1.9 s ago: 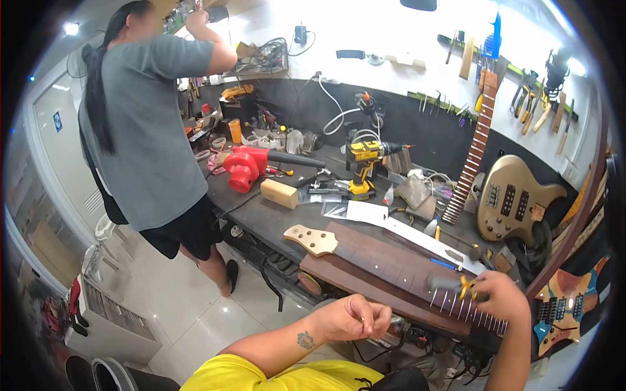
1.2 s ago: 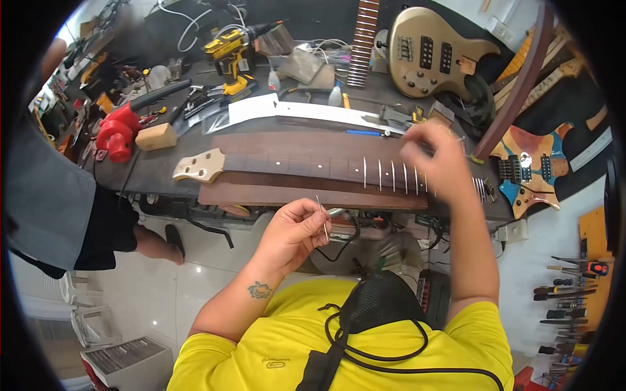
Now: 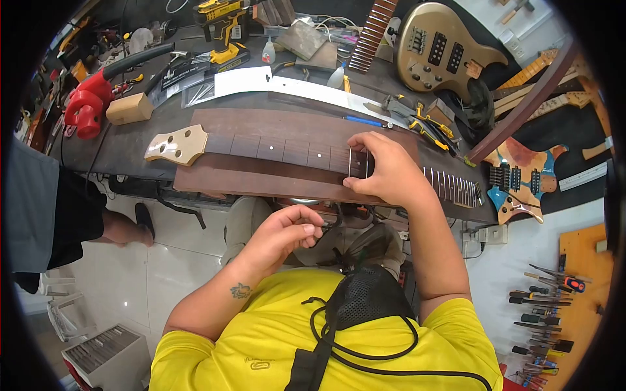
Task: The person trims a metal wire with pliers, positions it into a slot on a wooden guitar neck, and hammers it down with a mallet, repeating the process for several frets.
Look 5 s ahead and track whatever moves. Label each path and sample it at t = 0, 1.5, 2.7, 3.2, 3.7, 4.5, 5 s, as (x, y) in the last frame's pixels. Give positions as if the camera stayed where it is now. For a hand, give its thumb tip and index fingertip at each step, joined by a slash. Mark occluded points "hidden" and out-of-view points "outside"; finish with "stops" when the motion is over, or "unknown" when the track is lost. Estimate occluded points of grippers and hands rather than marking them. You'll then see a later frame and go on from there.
black rubber mallet: (411, 106) (432, 104) (424, 144) (383, 143) (396, 138) (381, 148) (376, 160)
left hand: (310, 227)/(318, 220) (324, 174)/(345, 160) (324, 175)/(345, 159) (326, 175)/(346, 159) (325, 174)/(343, 159) (326, 171)/(328, 151) (325, 171)/(331, 148)
right hand: (350, 178)/(354, 141) (450, 127)/(454, 109) (433, 204)/(434, 167) (404, 195)/(400, 155) (400, 197)/(396, 156) (394, 207)/(390, 164) (393, 214)/(390, 170)

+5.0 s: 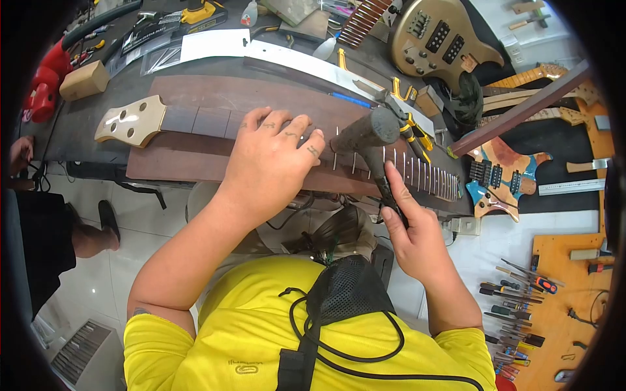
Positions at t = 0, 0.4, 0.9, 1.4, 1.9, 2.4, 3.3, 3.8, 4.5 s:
black rubber mallet: (372, 150) (395, 155) (369, 171) (371, 163) (383, 148) (403, 136) (381, 134) (427, 108) (404, 96)
left hand: (309, 156)/(318, 129) (309, 152)/(336, 125) (309, 152)/(337, 125) (309, 154)/(336, 127) (302, 155)/(325, 128) (307, 169)/(331, 159) (307, 165)/(334, 155) (307, 168)/(333, 154) (277, 163)/(275, 118)
right hand: (385, 211)/(386, 162) (396, 218)/(405, 168) (381, 227)/(385, 177) (388, 222)/(389, 172) (395, 215)/(399, 167) (405, 203)/(412, 156) (399, 196)/(401, 150) (434, 171)/(444, 131) (417, 111)/(423, 95)

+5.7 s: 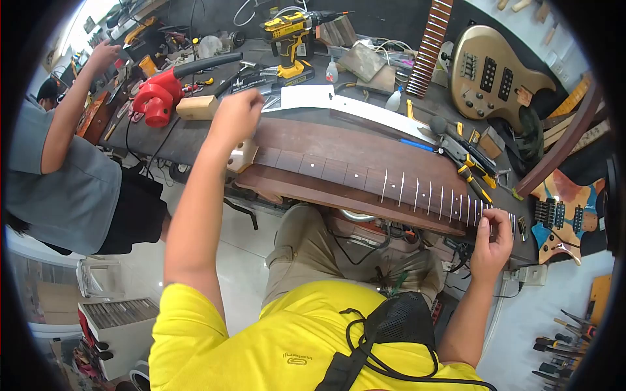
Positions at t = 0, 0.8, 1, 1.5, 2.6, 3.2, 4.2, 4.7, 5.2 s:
yellow and black cutting pliers: (465, 162) (465, 162) (472, 167) (499, 140) (444, 241) (437, 249) (439, 233) (415, 227) (413, 230)
silver fret wire: hidden hidden hidden (279, 107) (450, 217) (402, 223) (402, 183) (419, 194) (420, 196)
left hand: (259, 100)/(259, 98) (267, 90)/(267, 88) (265, 85)/(264, 82) (275, 117)/(276, 111) (416, 217)/(434, 209) (407, 227)/(417, 222) (393, 188)/(399, 182) (397, 205)/(409, 188) (386, 216)/(411, 194)
right hand: (483, 217)/(484, 213) (497, 164)/(500, 159) (482, 173)/(487, 167) (500, 166)/(504, 167) (429, 276)/(427, 249) (418, 287)/(419, 254) (410, 267)/(407, 248) (401, 267)/(399, 235) (405, 267)/(403, 248)

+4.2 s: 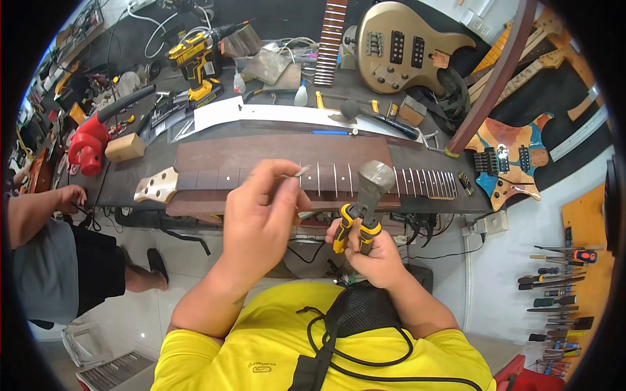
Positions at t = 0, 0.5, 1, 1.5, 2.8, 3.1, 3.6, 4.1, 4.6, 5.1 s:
yellow and black cutting pliers: (363, 210) (338, 211) (335, 215) (338, 212) (325, 230) (330, 232) (324, 229) (328, 213) (328, 216) (332, 222)
silver fret wire: (301, 172) (318, 177) (319, 180) (298, 193) (299, 209) (299, 200) (297, 188) (296, 176) (311, 178) (312, 188)
left hand: (292, 180)/(298, 171) (298, 194)/(305, 175) (292, 208)/(307, 180) (267, 172)/(313, 142) (307, 209)/(344, 179) (316, 206)/(328, 201) (312, 185)/(324, 175) (280, 186)/(292, 168) (279, 192)/(297, 177) (282, 206)/(299, 190)
right hand: (346, 251)/(335, 233) (336, 253)/(324, 223) (340, 252)/(332, 234) (348, 249)/(337, 225) (330, 272)/(311, 249) (337, 270)/(308, 239) (337, 270)/(312, 242) (344, 255)/(323, 224) (345, 256)/(322, 221) (346, 255)/(331, 231)

